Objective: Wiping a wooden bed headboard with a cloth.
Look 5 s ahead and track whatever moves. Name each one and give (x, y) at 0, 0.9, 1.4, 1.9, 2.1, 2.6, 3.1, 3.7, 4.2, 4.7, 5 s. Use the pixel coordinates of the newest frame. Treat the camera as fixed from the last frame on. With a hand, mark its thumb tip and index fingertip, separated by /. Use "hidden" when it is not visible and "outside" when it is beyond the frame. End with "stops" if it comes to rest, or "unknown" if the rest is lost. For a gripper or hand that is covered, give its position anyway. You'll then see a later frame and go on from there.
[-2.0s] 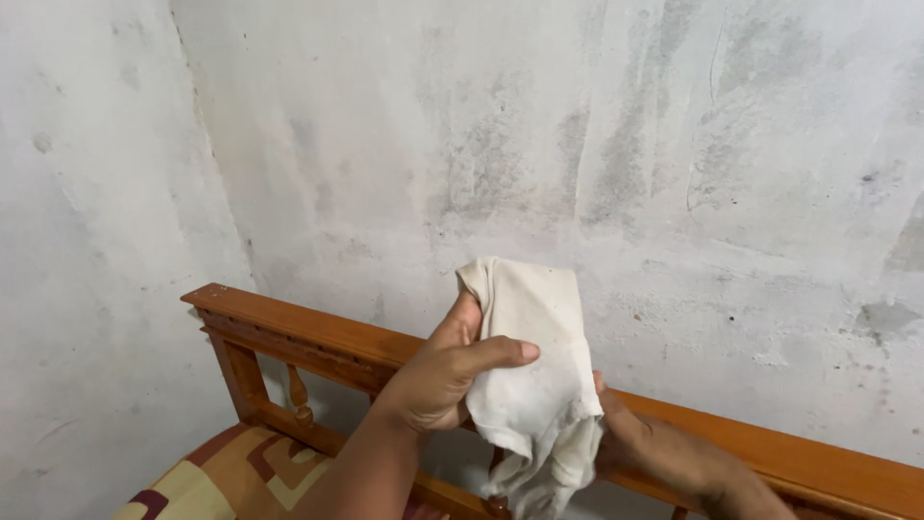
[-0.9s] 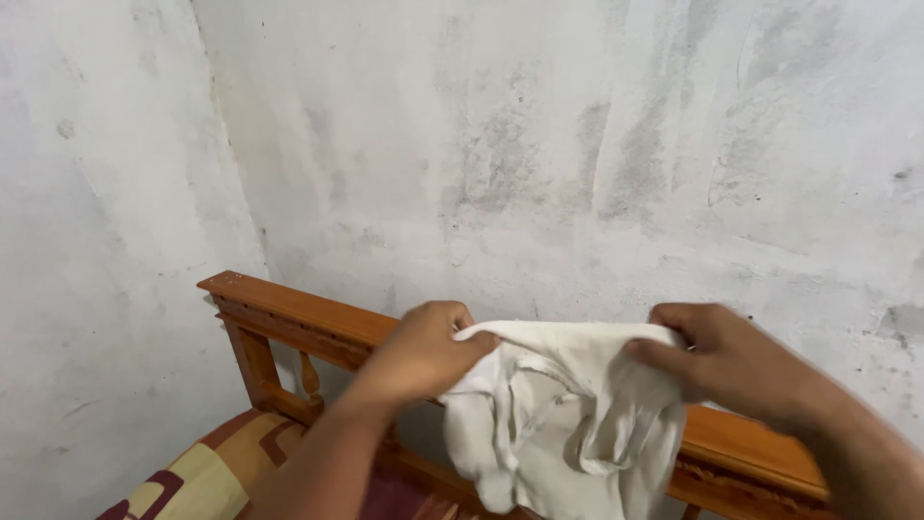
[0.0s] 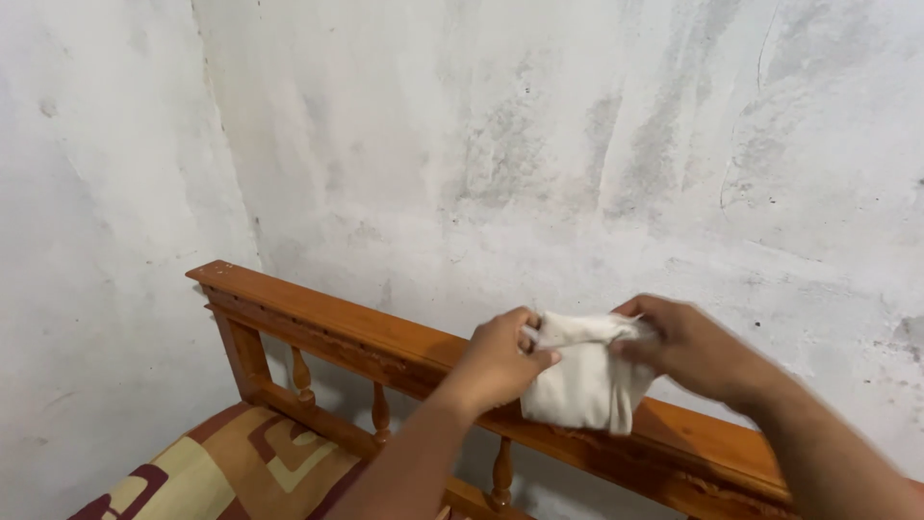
white cloth: (585, 371) (563, 402) (604, 398) (776, 470) outside (801, 487) outside outside outside outside outside
left hand: (560, 358)/(548, 337) (489, 330)/(493, 359) (492, 322)/(477, 371) (500, 335)/(479, 365) (505, 338)/(485, 380) (496, 339)/(471, 360) (481, 344)/(460, 363) (479, 349)/(461, 361) (484, 355)/(460, 371) (485, 358)/(464, 364) (485, 354)/(464, 372)
right hand: (614, 346)/(615, 335) (506, 424)/(539, 366) (528, 382)/(555, 356) (717, 443)/(729, 419) outside (737, 456)/(751, 448) outside outside outside outside outside

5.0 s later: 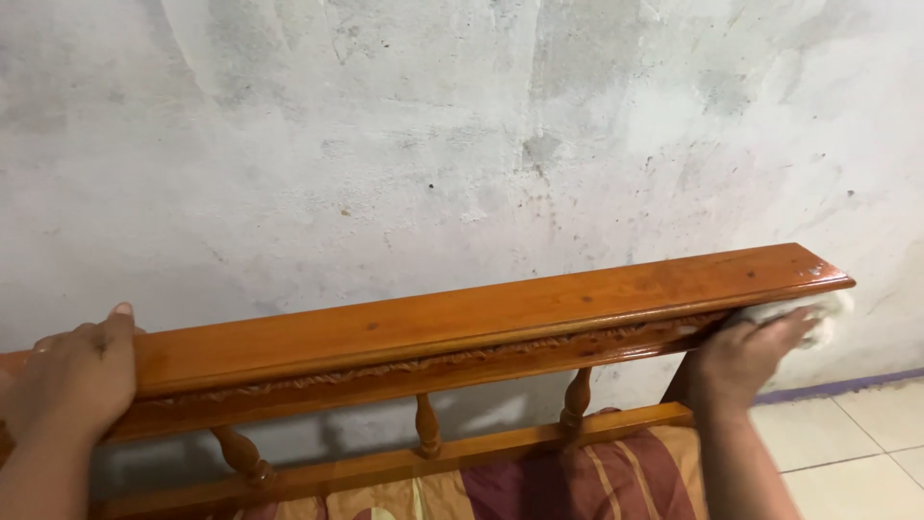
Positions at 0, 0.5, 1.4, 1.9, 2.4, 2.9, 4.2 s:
white cloth: (794, 316) (593, 350) (517, 380) (684, 346) (421, 393) (742, 341) (597, 373)
left hand: (114, 323)/(109, 354) (109, 325)/(96, 347) (100, 319)/(104, 345) (103, 320)/(98, 376) (107, 320)/(110, 350) (109, 320)/(117, 354) (104, 305)/(107, 348)
right hand: (759, 316)/(810, 302) (547, 377)/(604, 339) (516, 400)/(542, 372) (657, 349)/(685, 353) (405, 430)/(421, 398) (736, 348)/(745, 348) (582, 391)/(598, 372)

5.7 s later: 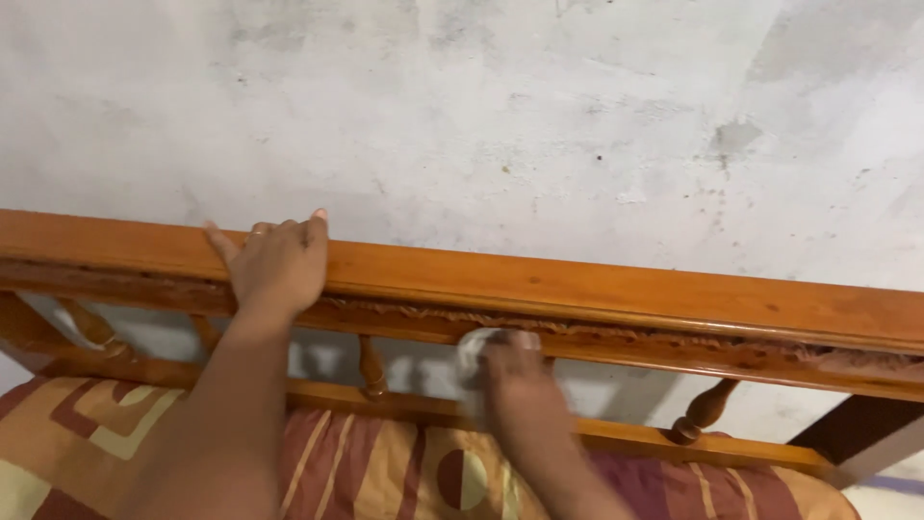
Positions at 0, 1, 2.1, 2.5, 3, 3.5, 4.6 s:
white cloth: (488, 355) (380, 332) (542, 369) (525, 410) (561, 409) hidden (732, 406)
right hand: (481, 383)/(483, 357) (379, 378)/(376, 338) (533, 366)/(548, 348) (527, 390)/(544, 368) (512, 413)/(539, 378) unknown

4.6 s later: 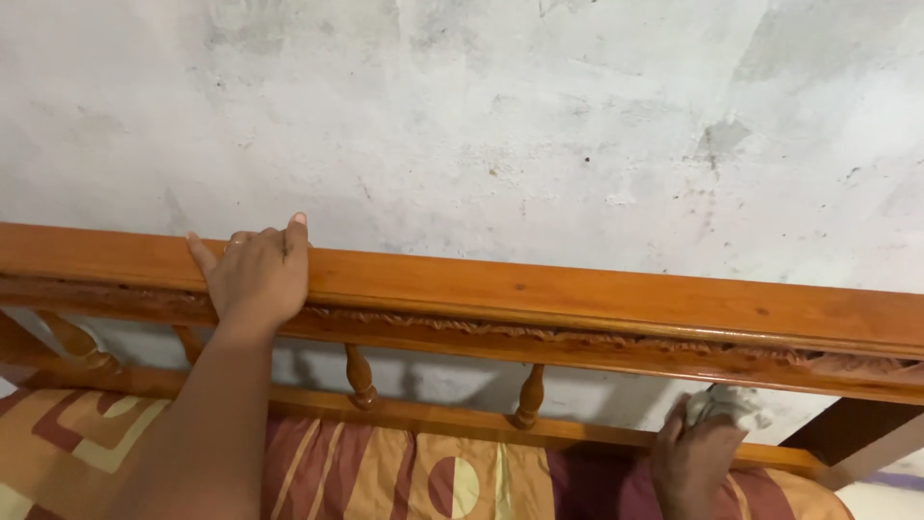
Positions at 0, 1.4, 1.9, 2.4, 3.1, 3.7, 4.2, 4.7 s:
white cloth: (722, 409) (362, 283) (771, 268) (833, 281) (630, 307) (911, 309) (809, 297) (755, 282)
left hand: (295, 222)/(289, 275) (274, 227)/(278, 270) (271, 227)/(272, 281) (276, 224)/(277, 282) (278, 228)/(278, 277) (283, 230)/(277, 272) (280, 230)/(279, 268) (275, 227)/(267, 210)
right hand: (681, 400)/(704, 403) (305, 286)/(328, 249) (749, 296)/(761, 279) (826, 266)/(834, 283) (611, 321)/(634, 286) (893, 296)/(915, 300) (808, 286)/(822, 285) (718, 292)/(727, 285)

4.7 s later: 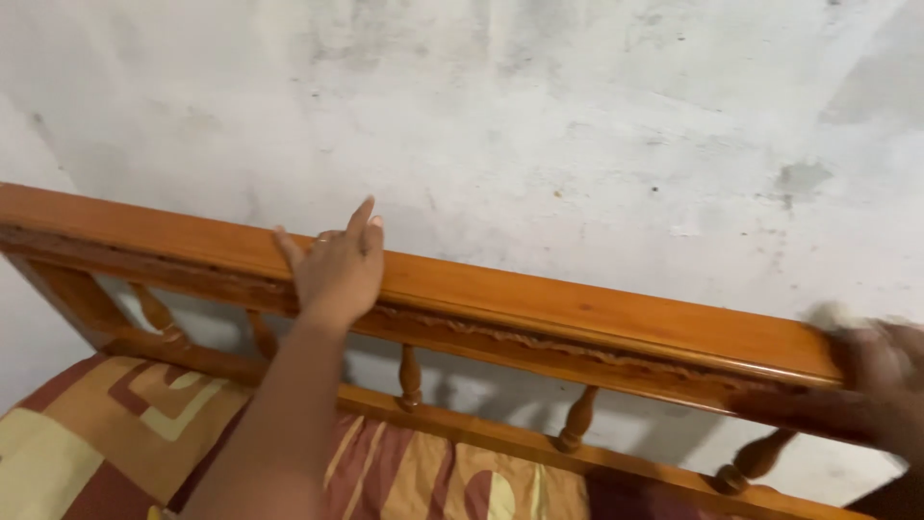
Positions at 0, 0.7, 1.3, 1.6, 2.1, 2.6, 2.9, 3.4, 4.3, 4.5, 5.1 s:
white cloth: (852, 329) (302, 260) (149, 237) (152, 236) (458, 259) (319, 236) (157, 240) (347, 304) (220, 290) (268, 311) outside
left hand: (374, 222)/(362, 205) (113, 305)/(103, 272) (14, 471)/(43, 411) (39, 475)/(73, 422) outside/(18, 399) outside outside outside outside outside outside
right hand: (809, 334)/(816, 328) (277, 323)/(299, 234) (140, 290)/(162, 222) (156, 284)/(177, 225) (433, 283)/(465, 255) (297, 253)/(329, 223) (186, 260)/(138, 226) (374, 374)/(322, 305) (229, 323)/(176, 275) (290, 330)/(231, 294) outside

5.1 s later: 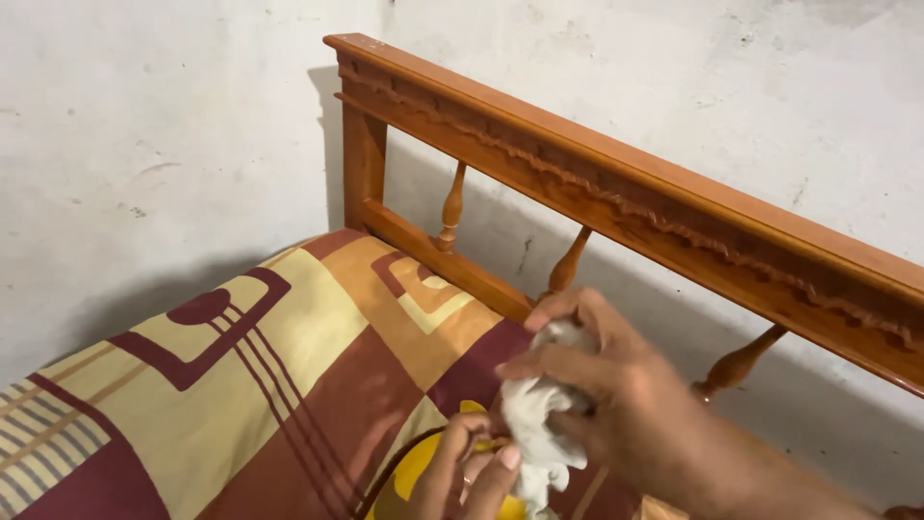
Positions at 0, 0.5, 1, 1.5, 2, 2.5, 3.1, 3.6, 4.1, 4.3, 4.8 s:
white cloth: (546, 412) (480, 404) (515, 403) (758, 306) (569, 202) (610, 227) (524, 171) (377, 108) (349, 89) (377, 107) (540, 181)
left hand: (508, 451)/(506, 429) (448, 429)/(429, 387) (486, 448)/(474, 413) (445, 444)/(444, 385) (235, 410)/(315, 337) (210, 414)/(298, 340) (71, 439)/(119, 347) outside/(23, 400) outside/(15, 377) (33, 409)/(61, 365) (43, 471)/(98, 372)
right hand: (535, 432)/(502, 392) (525, 404)/(520, 371) (522, 395)/(507, 394) (732, 349)/(744, 309) (568, 250)/(555, 204) (614, 282)/(603, 227) (523, 214)/(516, 172) (377, 148)/(369, 115) (354, 132)/(345, 100) (376, 147)/(368, 111) (536, 270)/(521, 182)

